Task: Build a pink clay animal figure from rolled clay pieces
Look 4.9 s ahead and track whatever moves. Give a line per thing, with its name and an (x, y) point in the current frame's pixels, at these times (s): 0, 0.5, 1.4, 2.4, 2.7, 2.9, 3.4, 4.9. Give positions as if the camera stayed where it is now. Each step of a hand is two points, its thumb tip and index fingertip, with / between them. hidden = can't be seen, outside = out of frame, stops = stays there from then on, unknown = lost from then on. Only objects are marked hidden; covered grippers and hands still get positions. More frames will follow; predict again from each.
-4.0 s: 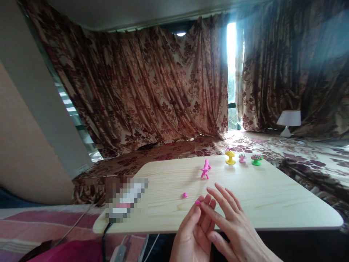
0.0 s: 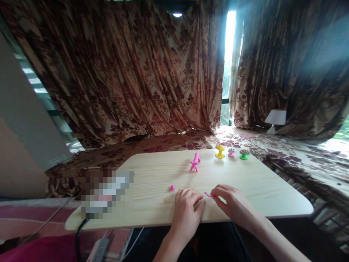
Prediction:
thin rolled pink clay piece: (209, 195) (213, 201) (210, 200) (212, 201) (212, 201) (213, 203) (215, 206) (215, 207)
left hand: (204, 202)/(207, 197) (210, 204)/(213, 202) (210, 203)/(213, 202) (209, 203)/(213, 201) (207, 203)/(211, 203) (209, 204)/(212, 200) (210, 205)/(212, 206) (211, 209)/(214, 211)
right hand: (215, 197)/(212, 199) (221, 200)/(217, 203) (230, 214)/(214, 203) (230, 215)/(216, 202) (231, 215)/(216, 202) (231, 215)/(215, 203) (234, 220)/(218, 206) (235, 215)/(221, 203)

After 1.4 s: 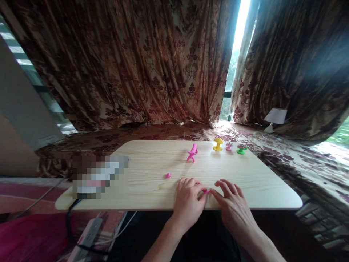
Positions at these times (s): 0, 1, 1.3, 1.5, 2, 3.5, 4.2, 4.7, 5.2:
thin rolled pink clay piece: (206, 191) (208, 191) (207, 191) (209, 194) (210, 196) (211, 197) (211, 198) (211, 199) (214, 200)
left hand: (206, 194)/(209, 192) (205, 193)/(209, 192) (203, 193)/(207, 193) (205, 194)/(208, 191) (206, 195)/(208, 196) (206, 199)/(209, 201) stops
right hand: (225, 205)/(210, 193) (224, 206)/(211, 193) (225, 206)/(211, 193) (225, 206)/(211, 194) (228, 211)/(213, 196) (229, 206)/(216, 194) (232, 212)/(215, 197) (233, 211)/(217, 196) (235, 214)/(219, 198)

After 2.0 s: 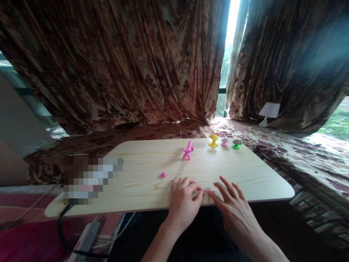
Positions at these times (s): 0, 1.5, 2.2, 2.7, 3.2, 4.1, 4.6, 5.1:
right hand: (223, 205)/(208, 192) (224, 200)/(211, 189) (227, 206)/(210, 193) (227, 205)/(212, 192) (229, 207)/(214, 194) (235, 208)/(217, 192) (234, 207)/(217, 193) (234, 211)/(218, 195)

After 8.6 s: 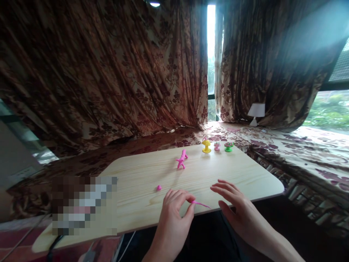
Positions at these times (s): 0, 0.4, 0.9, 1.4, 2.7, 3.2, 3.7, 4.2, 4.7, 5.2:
thin rolled pink clay piece: (200, 204) (200, 205) (203, 205) (203, 200) (201, 148) (185, 152) stops
pink clay animal figure: (182, 159) (182, 159) (182, 159) (182, 159) (177, 153) stops
left hand: (193, 203)/(196, 203) (197, 208)/(201, 206) (200, 207)/(202, 209) (197, 199)/(200, 201) (174, 154)/(174, 154) (177, 153)/(177, 152) (179, 153)/(179, 156) stops
right hand: (225, 203)/(211, 190) (206, 207)/(203, 209) (208, 206)/(204, 208) (211, 203)/(205, 195) (201, 147)/(200, 149) (185, 151)/(185, 154) (183, 153)/(184, 157) (184, 152)/(182, 155) (185, 156)/(183, 155) (185, 155)/(183, 155)

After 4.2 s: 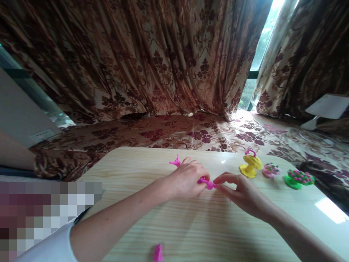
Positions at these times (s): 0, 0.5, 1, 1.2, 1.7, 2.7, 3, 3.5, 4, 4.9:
thin rolled pink clay piece: (216, 186) (218, 186) (219, 187) (220, 187) (229, 185) hidden hidden outside outside hidden
pink clay animal figure: (201, 179) (201, 179) (201, 179) (201, 180) (201, 182) (192, 225) stops
right hand: (218, 185)/(213, 187) (219, 191)/(216, 187) (219, 189)/(214, 186) (223, 191)/(217, 182) (232, 188)/(228, 190) unknown

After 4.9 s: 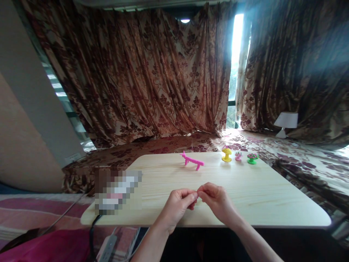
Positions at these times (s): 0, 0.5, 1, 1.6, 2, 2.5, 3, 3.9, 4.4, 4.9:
thin rolled pink clay piece: (197, 194) (205, 189) (200, 187) (197, 191) (196, 192) (197, 191) (209, 187) hidden hidden (225, 203)
left hand: (199, 193)/(200, 203) (187, 186)/(189, 188) (190, 186)/(194, 182) (197, 189)/(203, 191) (195, 189)/(197, 190) (197, 189)/(201, 194) (196, 189)/(204, 190) (206, 215)/(205, 199) stops
right hand: (199, 191)/(198, 196) (205, 188)/(203, 187) (201, 187)/(201, 188) (201, 190)/(199, 192) (200, 195)/(193, 192) (201, 194)/(196, 196) (211, 187)/(210, 194) (216, 210)/(208, 196) (217, 210)/(210, 197) (230, 203)/(224, 207)

